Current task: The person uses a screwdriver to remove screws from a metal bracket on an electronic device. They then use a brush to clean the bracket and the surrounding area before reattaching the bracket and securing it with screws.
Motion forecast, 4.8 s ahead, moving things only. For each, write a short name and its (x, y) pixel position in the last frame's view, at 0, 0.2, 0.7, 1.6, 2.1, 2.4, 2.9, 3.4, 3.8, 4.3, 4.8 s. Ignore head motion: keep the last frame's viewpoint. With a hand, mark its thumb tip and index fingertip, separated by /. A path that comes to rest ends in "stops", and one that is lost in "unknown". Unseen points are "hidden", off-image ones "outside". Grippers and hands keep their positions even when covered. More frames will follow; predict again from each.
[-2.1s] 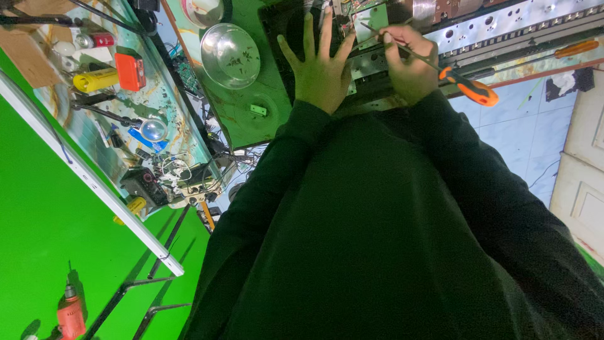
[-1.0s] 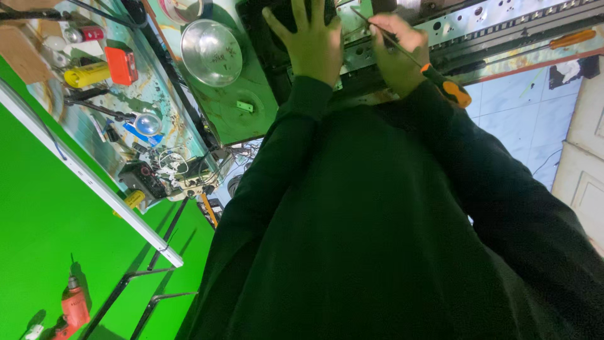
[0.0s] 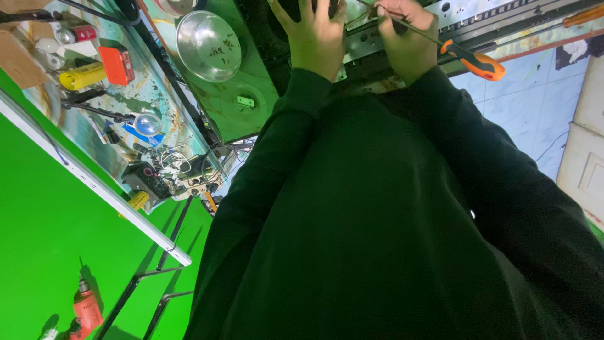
orange and black screwdriver: (444, 45) (439, 52) (423, 59) (422, 62) (435, 72) (438, 71) (446, 72) (454, 75) (457, 74) (476, 68) (486, 62)
long white cable: hidden hidden hidden (378, 2) (378, 2) (378, 2) (378, 2) (378, 2) (378, 2) (378, 2) (406, 3)
left hand: (326, 22)/outside (337, 34)/(338, 21) (324, 50)/(318, 39) (329, 36)/outside (330, 20)/(322, 9) (323, 26)/outside (325, 22)/outside (319, 22)/outside (329, 28)/outside (355, 58)/(349, 52) (351, 53)/(351, 29)
right hand: (384, 13)/(379, 3) (379, 13)/(378, 6) (371, 21)/(367, 19) (364, 29)/(358, 23) (378, 32)/(375, 24) (380, 33)/(375, 23) (384, 33)/(380, 24) (390, 37)/(386, 27) (392, 33)/(389, 25) (403, 36)/(402, 29) (408, 37)/(409, 36)

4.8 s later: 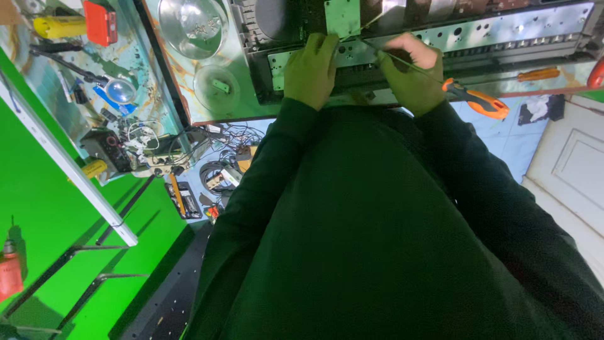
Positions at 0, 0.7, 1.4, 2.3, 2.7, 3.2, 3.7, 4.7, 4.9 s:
orange and black screwdriver: (444, 84) (461, 83) (449, 65) (398, 54) (407, 46) stops
long white cable: (380, 15) (385, 4) outside outside outside outside outside outside outside
left hand: (332, 60)/(334, 37) (332, 45)/(333, 36) (347, 72)/(353, 56) (325, 68)/(323, 59) (317, 29)/(297, 33) (305, 27)/(299, 31) (319, 23)/(308, 14) (323, 30)/(302, 7) (327, 30)/(325, 30)
right hand: (383, 54)/(385, 53) (390, 55)/(395, 51) (372, 66)/(371, 66) (371, 56)/(377, 55) (347, 34)/(342, 22) (347, 28)/(342, 16) (369, 15)/outside (437, 4)/outside (436, 6)/outside

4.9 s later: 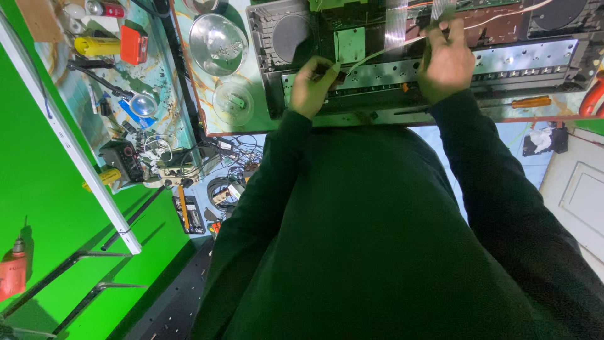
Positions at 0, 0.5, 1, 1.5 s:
left hand: (336, 68)/(335, 68) (341, 69)/(335, 52) (342, 65)/(331, 47) (339, 61)/(327, 49)
right hand: (434, 53)/(435, 32) (443, 45)/(440, 33) (446, 50)/(442, 41) (441, 45)/(434, 38)

